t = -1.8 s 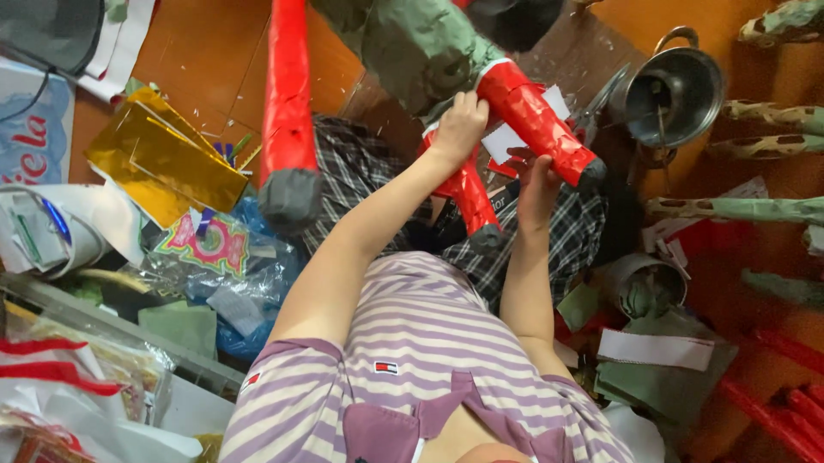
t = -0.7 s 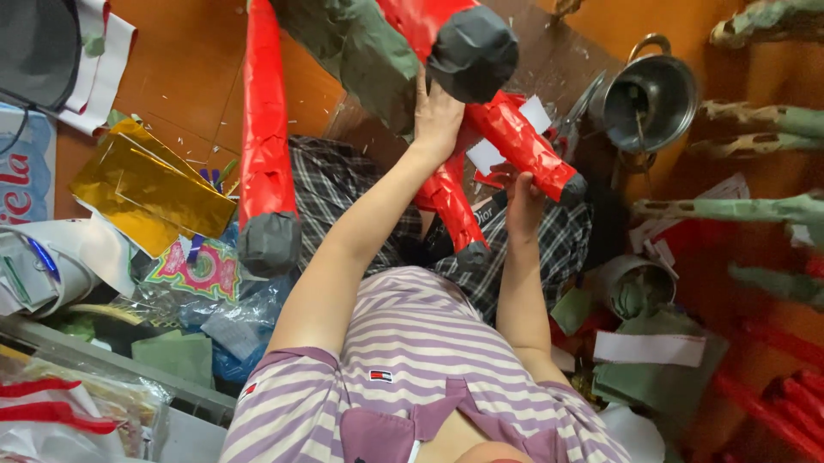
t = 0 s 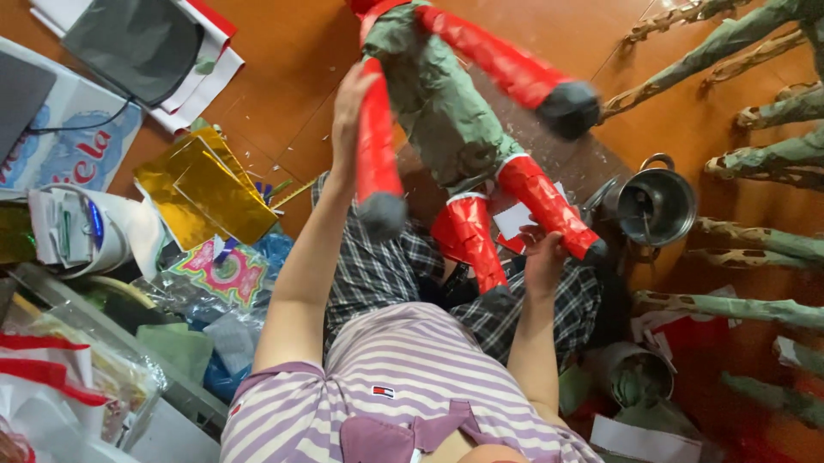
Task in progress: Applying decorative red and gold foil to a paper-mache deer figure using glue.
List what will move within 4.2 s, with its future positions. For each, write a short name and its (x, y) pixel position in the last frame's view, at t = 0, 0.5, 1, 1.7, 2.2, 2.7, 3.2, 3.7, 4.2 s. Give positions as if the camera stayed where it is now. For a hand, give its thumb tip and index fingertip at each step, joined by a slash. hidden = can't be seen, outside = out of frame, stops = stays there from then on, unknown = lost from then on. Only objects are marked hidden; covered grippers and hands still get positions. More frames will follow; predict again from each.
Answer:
red and green paper-mache deer figure: (444, 113) (464, 146) (462, 155) (457, 146) (459, 144) (463, 149) (463, 156) (460, 152) (462, 149)
left hand: (373, 105)/(373, 77) (439, 200)/(441, 165) (450, 226)/(450, 182) (264, 47)/(257, 28) (274, 50)/(264, 30) (281, 43)/(276, 44) (291, 35)/(289, 27) (284, 41)/(287, 43) (283, 70)/(257, 50)
right hand: (561, 234)/(570, 207) (642, 234)/(612, 209) (614, 270)/(608, 249) (604, 276)/(597, 255) (606, 278)/(601, 256) (595, 276)/(598, 259) (593, 282)/(596, 263) (594, 279)/(596, 261) (593, 274)/(597, 255)

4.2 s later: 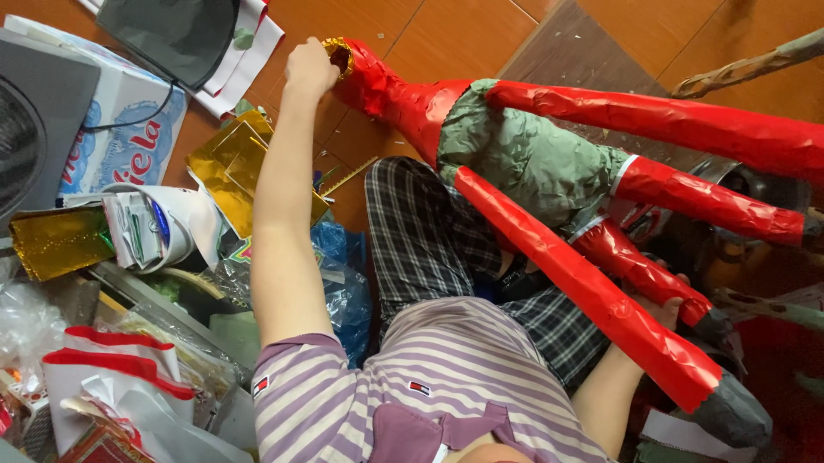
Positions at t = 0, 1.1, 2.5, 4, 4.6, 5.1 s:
red and green paper-mache deer figure: (530, 157) (523, 153) (525, 153) (520, 153) (518, 148) (505, 144)
left hand: (336, 70)/(310, 50) (335, 53)/(305, 49) (462, 190)/(474, 174) (529, 149)/(520, 107) (543, 141)/(530, 98) (546, 170)/(542, 122)
right hand: (678, 301)/(683, 277) (675, 290)/(679, 268) (683, 295)/(670, 269) (659, 277)/(654, 255) (667, 271)/(654, 251) (669, 275)/(652, 253)

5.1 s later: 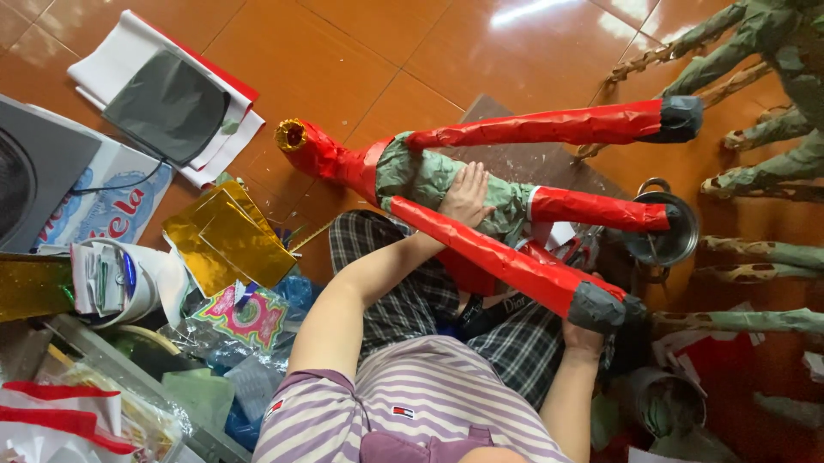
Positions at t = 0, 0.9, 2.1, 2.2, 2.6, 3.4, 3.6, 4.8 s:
red and green paper-mache deer figure: (457, 190) (451, 183) (447, 170) (449, 172) (449, 169) (373, 60) (374, 61) (555, 121)
left hand: (494, 209)/(485, 170) (396, 222)/(399, 215) (403, 213)/(432, 220) (384, 197)/(428, 208) (400, 177)/(410, 176) (372, 124)/(372, 105) (416, 141)/(404, 101) (478, 167)/(479, 134)
right hand: (612, 291)/(595, 274) (602, 276)/(590, 256) (597, 260)/(584, 244) (599, 261)/(584, 245) (596, 263)/(585, 245) (629, 196)/(613, 187) (611, 123)/(592, 101) (541, 182)/(542, 168)

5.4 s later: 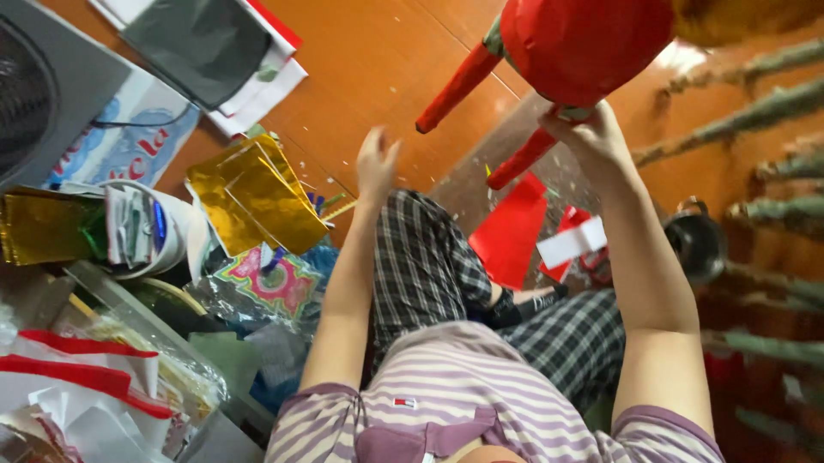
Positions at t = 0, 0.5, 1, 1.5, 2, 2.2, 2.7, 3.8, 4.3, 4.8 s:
red and green paper-mache deer figure: (573, 51) outside outside outside outside outside outside hidden hidden hidden
woven bamboo deer frame with green paper: (772, 105) (772, 105) (772, 105) (772, 105) (772, 105) (772, 105) outside (628, 207) (620, 221) (600, 209)
left hand: (404, 145)/(390, 134) (369, 218)/(361, 224) (372, 219)/(365, 228) (366, 220)/(359, 227) (357, 209)/(350, 215) (365, 202)/(357, 205) (432, 217)/(426, 219) (462, 195)/(459, 182) stops
right hand: (543, 119)/(549, 106) outside unknown

